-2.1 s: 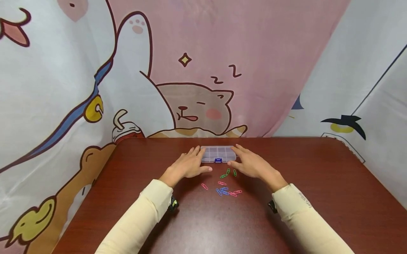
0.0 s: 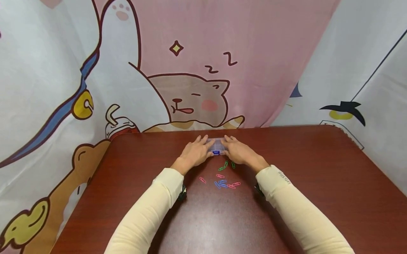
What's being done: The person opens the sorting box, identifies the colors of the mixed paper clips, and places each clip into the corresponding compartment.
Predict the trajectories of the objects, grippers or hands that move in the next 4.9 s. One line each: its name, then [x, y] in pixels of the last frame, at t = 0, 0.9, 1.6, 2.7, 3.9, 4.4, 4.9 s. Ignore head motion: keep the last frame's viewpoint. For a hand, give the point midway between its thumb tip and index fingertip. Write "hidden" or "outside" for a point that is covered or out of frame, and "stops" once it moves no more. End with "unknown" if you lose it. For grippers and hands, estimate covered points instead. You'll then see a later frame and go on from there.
left hand: [219, 147] [219, 146] [219, 146] [218, 146] [212, 143] [208, 147] unknown

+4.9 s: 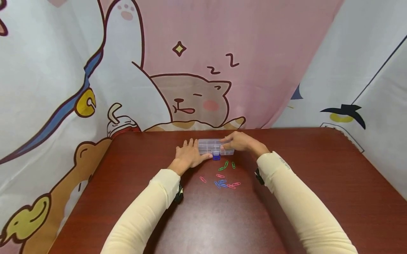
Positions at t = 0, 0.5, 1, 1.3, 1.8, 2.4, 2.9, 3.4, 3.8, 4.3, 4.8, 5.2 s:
right hand: [225, 144] [224, 140] [229, 129] [234, 130] [233, 134] [235, 137] [235, 137] [235, 138] [242, 138] [258, 143] [253, 152] [244, 158]

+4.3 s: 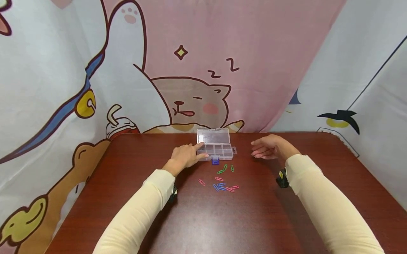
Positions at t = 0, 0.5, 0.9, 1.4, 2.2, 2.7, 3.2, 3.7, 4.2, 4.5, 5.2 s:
green paper clip: [232, 168] [232, 168] [232, 168] [232, 168] [232, 169] [233, 170] [230, 154] [228, 144] [227, 147] [227, 147] hidden
right hand: [257, 147] [252, 155] [243, 161] [237, 167] [238, 168] [238, 168] [233, 152] [233, 141] [233, 141] [234, 142] [229, 149]

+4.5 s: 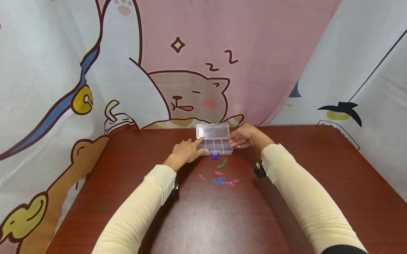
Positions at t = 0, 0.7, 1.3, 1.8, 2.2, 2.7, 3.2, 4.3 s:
green paper clip: [220, 167] [220, 167] [220, 167] [220, 166] [220, 167] [220, 166] [227, 136] [226, 143]
right hand: [233, 137] [228, 144] [225, 163] [225, 167] [225, 167] [226, 166] [231, 134] [235, 135]

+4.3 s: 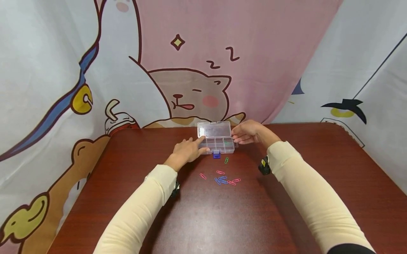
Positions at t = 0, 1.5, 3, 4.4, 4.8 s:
green paper clip: [226, 160] [226, 160] [226, 161] [228, 142] [228, 142]
right hand: [236, 133] [226, 154] [231, 163] [232, 133] [233, 132]

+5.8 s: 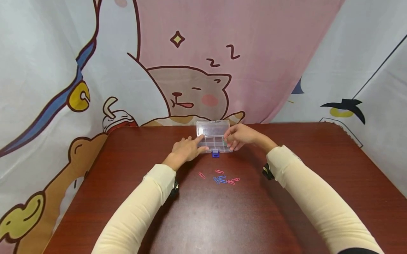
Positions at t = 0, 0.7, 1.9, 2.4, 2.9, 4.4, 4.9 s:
pink paper clip: [219, 171] [219, 171] [219, 171] hidden hidden [228, 144] [227, 147]
right hand: [230, 140] [225, 163] [225, 173] [225, 168] [224, 166] [235, 142] [235, 142]

